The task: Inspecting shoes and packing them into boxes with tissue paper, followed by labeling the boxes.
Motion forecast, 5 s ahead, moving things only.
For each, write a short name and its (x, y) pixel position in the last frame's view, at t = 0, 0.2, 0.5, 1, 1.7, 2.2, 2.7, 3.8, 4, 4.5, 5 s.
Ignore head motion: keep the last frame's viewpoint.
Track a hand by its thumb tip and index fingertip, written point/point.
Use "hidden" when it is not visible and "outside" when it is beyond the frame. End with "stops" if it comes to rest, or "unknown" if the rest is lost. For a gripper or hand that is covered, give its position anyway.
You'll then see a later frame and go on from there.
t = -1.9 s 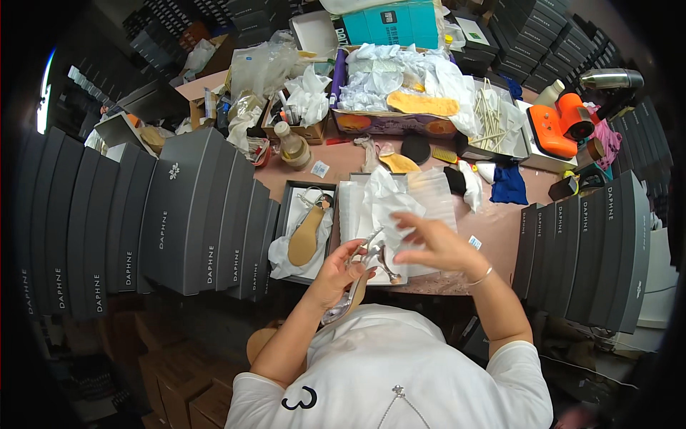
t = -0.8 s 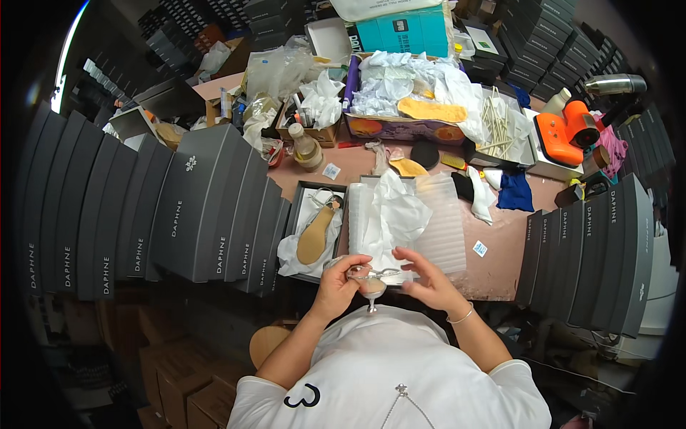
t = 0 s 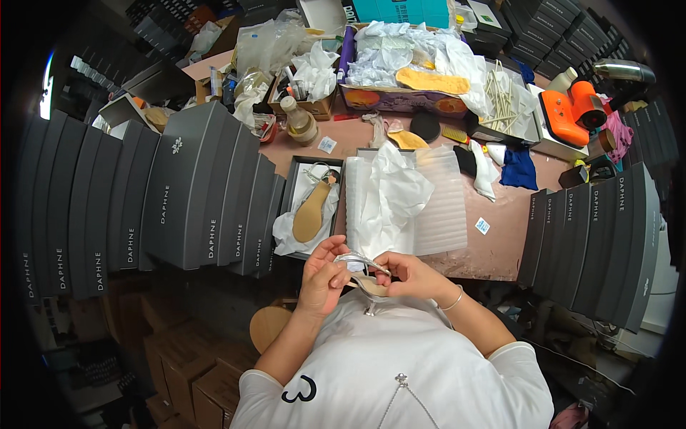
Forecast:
silver high-heeled sandal: (366, 279) (365, 277) (374, 282) (377, 281) (374, 228) (474, 225) (432, 262) hidden hidden hidden hidden
silver high-heeled sandal: (313, 209) (313, 209) (313, 209) (313, 209) (313, 209) (313, 209) (313, 209) (313, 209) (314, 210) (324, 208) (341, 239)
white tissue shoe bag: (392, 197) (392, 197) (392, 197) (392, 197) (392, 197) (445, 193) (425, 174) (488, 231) (480, 211) (485, 220) (485, 220)
left hand: (343, 267)/(344, 240) (335, 263)/(334, 245) (352, 266)/(354, 251) (322, 260)/(342, 267) (375, 238)/(374, 219) (377, 178)/(364, 184) (364, 190)/(383, 166) (423, 278)/(436, 251) (314, 212)/(303, 203) (312, 226)/(308, 214) (340, 253)/(345, 247)
right hand: (381, 276)/(372, 275) (388, 273)/(380, 280) (381, 284)/(379, 292) (366, 312)/(361, 306) (374, 286)/(385, 226) (496, 252)/(464, 226) (478, 289)/(430, 257) (465, 228)/(473, 220) (452, 239)/(457, 227) (394, 187)/(390, 160) (375, 273)/(352, 224)

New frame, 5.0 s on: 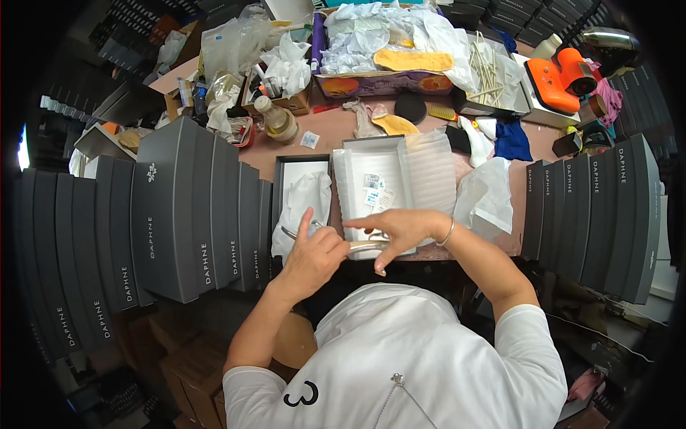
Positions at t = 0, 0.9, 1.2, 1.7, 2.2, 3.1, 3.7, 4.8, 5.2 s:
silver high-heeled sandal: (341, 243) (422, 225) (419, 252) (421, 242) (446, 259) hidden hidden hidden hidden
white tissue shoe bag: (304, 206) (333, 193) (344, 180) (391, 200) (412, 206) (322, 239) (370, 193) (384, 188) (374, 202)
ribbed translucent foam sheet: (432, 177) (432, 177) (432, 177) (432, 177) (432, 177) (432, 177) (432, 177) (431, 194) (429, 196)
left hand: (341, 256)/(345, 250) (292, 236)/(290, 198) (318, 209)/(311, 200) (380, 197)/(383, 183) (423, 241)/(427, 224) (291, 257)/(307, 234) (337, 257)/(343, 260) (392, 211)/(389, 201) (383, 191)/(374, 177)
right hand: (380, 273)/(349, 223) (445, 249)/(430, 200) (453, 272)/(423, 221) (417, 235)/(403, 216) (444, 232)/(419, 217) (318, 248)/(300, 234) (374, 217)/(382, 192) (423, 243)/(419, 227) (502, 240)/(530, 212)

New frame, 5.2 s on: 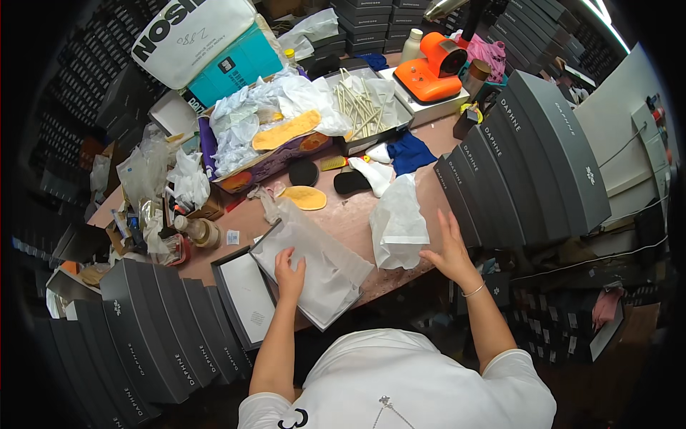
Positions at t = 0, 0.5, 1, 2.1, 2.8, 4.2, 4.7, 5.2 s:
white tissue shoe bag: (398, 223) (393, 221) (387, 209) (313, 252) hidden hidden hidden hidden
white tissue shoe bag: (305, 268) (296, 260) (291, 259) (291, 259) hidden hidden hidden hidden
gray shoebox base: (303, 273) (303, 273) (303, 273) (303, 273) (303, 273) (585, 159) (565, 151) (565, 151)
gray DAPHNE shoebox lid: (249, 298) (249, 298) (249, 298) (249, 298) (246, 281) (625, 151) (595, 127) (595, 127)
left hand: (305, 257)/(295, 248) (326, 284)/(306, 264) (338, 226)/(344, 222) (319, 266)/(313, 263) (280, 333)/(286, 330) unknown
right hand: (425, 251)/(440, 213) (394, 229)/(394, 196) (414, 180)/(399, 170) (342, 302)/(331, 282) (323, 265)/(315, 242) (629, 123)/(625, 107) unknown

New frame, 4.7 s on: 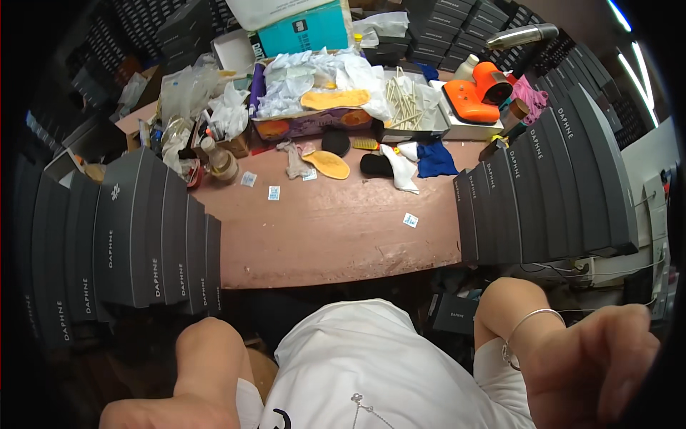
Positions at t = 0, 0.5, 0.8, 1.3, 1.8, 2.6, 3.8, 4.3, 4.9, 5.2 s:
gray shoebox base: (153, 231) (153, 231) (153, 231) (257, 243) (308, 238) (308, 233) (308, 233) (309, 232) (317, 231) (308, 231)
gray DAPHNE shoebox lid: (115, 227) (115, 227) (111, 241) (254, 233) (307, 231) (236, 246) stops
ribbed translucent foam sheet: hidden hidden hidden hidden hidden (319, 230) (305, 236) (302, 232) (318, 233) (328, 230)
right hand: outside (523, 412)/(544, 421) (219, 265)/(203, 215) (297, 256)/(293, 224) (340, 239)/(342, 246) (346, 239)/(345, 239) (350, 257)/(341, 234) (336, 243)/(344, 213) (343, 245)/(353, 224) (315, 253)/(318, 218)

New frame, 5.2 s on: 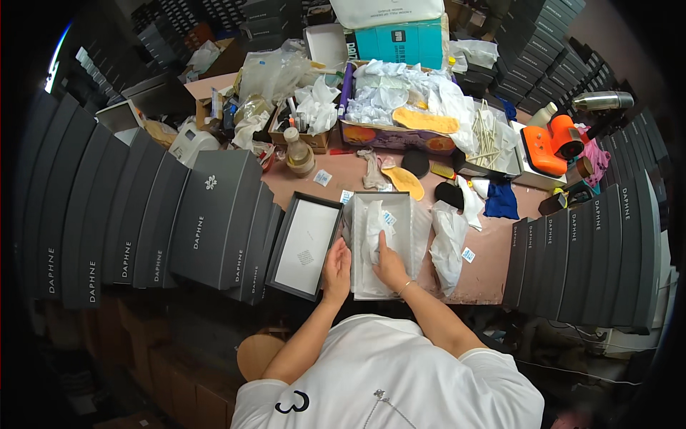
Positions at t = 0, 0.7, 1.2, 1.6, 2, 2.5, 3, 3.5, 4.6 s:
sandal wrapped in white bag: (374, 238) (327, 242) (304, 218) stops
closed gray DAPHNE shoebox: (484, 350) (484, 350) (484, 350) (484, 350) (484, 350) (478, 350) (476, 363) (470, 361) (383, 278)
left hand: (346, 249)/(338, 236) (283, 233)/(300, 222) (345, 218)/(340, 195) (388, 293)/(394, 284) (376, 336)/(385, 321) (381, 364)/(382, 351) (418, 373)/(416, 358) (447, 388)/(443, 346) (336, 276)/(349, 267)
right hand: (375, 266)/(386, 234) (397, 291)/(396, 276) (423, 322)/(424, 316) (431, 354)/(431, 354) (454, 360)/(444, 361) (457, 353)/(448, 349) (460, 374)/(448, 367) (482, 368)/(463, 357) (416, 254)/(407, 287)

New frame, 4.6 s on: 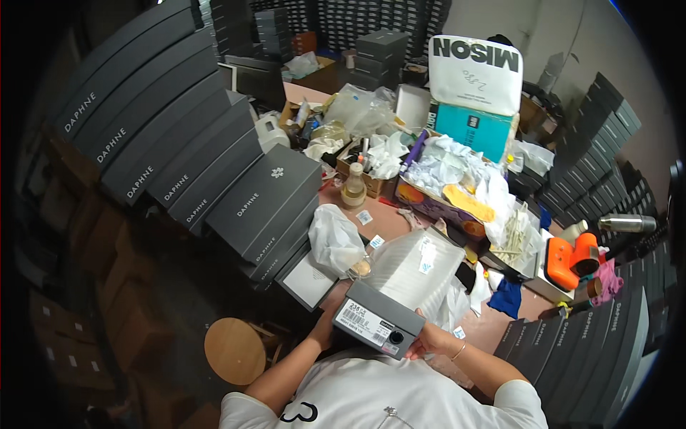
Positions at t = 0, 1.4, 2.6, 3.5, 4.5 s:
small white label: hidden hidden (312, 92) (278, 121) (279, 124)
left hand: (339, 300)/(353, 299) (283, 108)/(284, 110) (316, 102)/(318, 99) (272, 120)/(273, 120) (276, 123)/(276, 122)
right hand: (415, 312)/(395, 338) (309, 286)/(308, 268) (303, 287)/(307, 270) (342, 188)/(342, 173) (333, 141)/(337, 135)

